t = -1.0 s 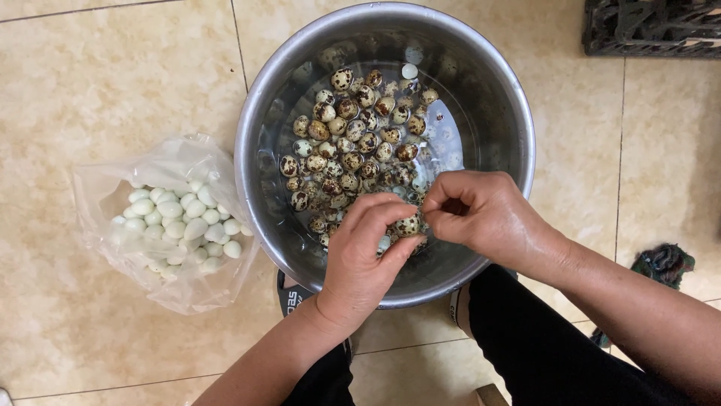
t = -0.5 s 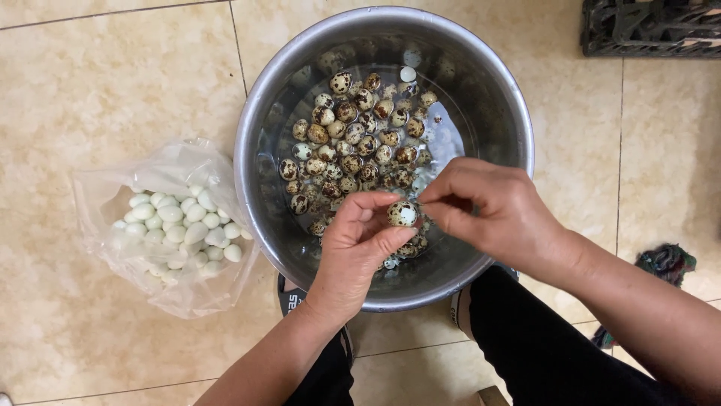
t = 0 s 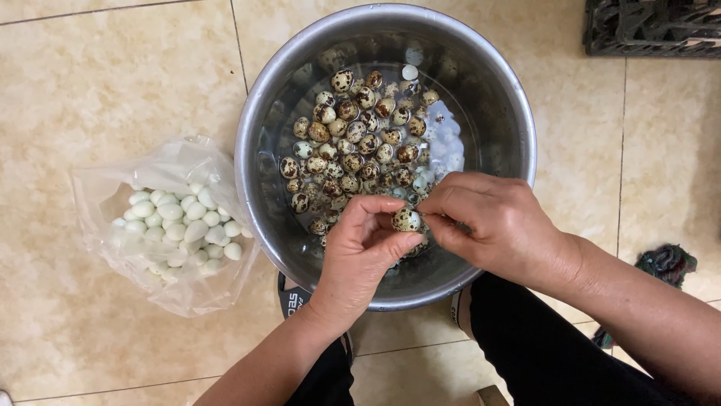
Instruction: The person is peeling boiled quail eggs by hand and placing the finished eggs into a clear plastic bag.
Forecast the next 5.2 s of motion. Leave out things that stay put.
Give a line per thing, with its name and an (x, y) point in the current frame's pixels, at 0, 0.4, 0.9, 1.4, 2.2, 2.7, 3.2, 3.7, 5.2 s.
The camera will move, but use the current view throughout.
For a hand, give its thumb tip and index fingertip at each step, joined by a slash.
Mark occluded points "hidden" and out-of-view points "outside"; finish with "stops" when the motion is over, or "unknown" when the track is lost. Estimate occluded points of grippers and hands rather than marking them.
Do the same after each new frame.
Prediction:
left hand: (420, 237)/(401, 208) (423, 239)/(404, 211) (418, 235)/(405, 198) (408, 227)/(400, 198) (416, 233)/(403, 208) (412, 241)/(409, 204) (424, 252)/(411, 214) (411, 234)/(415, 193) (419, 235)/(411, 212)
right hand: (428, 211)/(426, 215) (431, 209)/(429, 220) (436, 215)/(432, 221) (443, 203)/(442, 194) (431, 209)/(438, 219) (444, 216)/(447, 216) (441, 229)/(435, 220) (444, 224)/(440, 224) (435, 223)/(432, 216)

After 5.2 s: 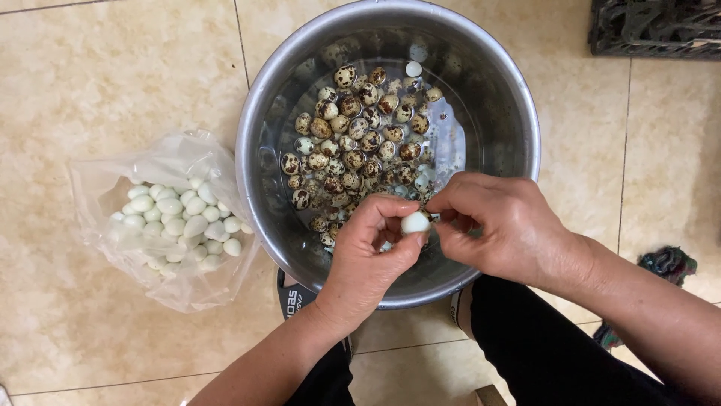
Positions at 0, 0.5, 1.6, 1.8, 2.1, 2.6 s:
quail egg: (416, 222) (417, 225) (431, 223) (416, 220) (393, 205) (413, 214)
left hand: (424, 235)/(416, 211) (426, 234)/(419, 210) (425, 240)/(427, 207) (417, 231)/(410, 206) (389, 213)/(387, 186) (420, 240)/(414, 201)
right hand: (440, 223)/(437, 216) (447, 222)/(437, 216) (458, 208)/(458, 210) (459, 213)/(457, 214) (482, 214)/(478, 218) (441, 222)/(439, 208)

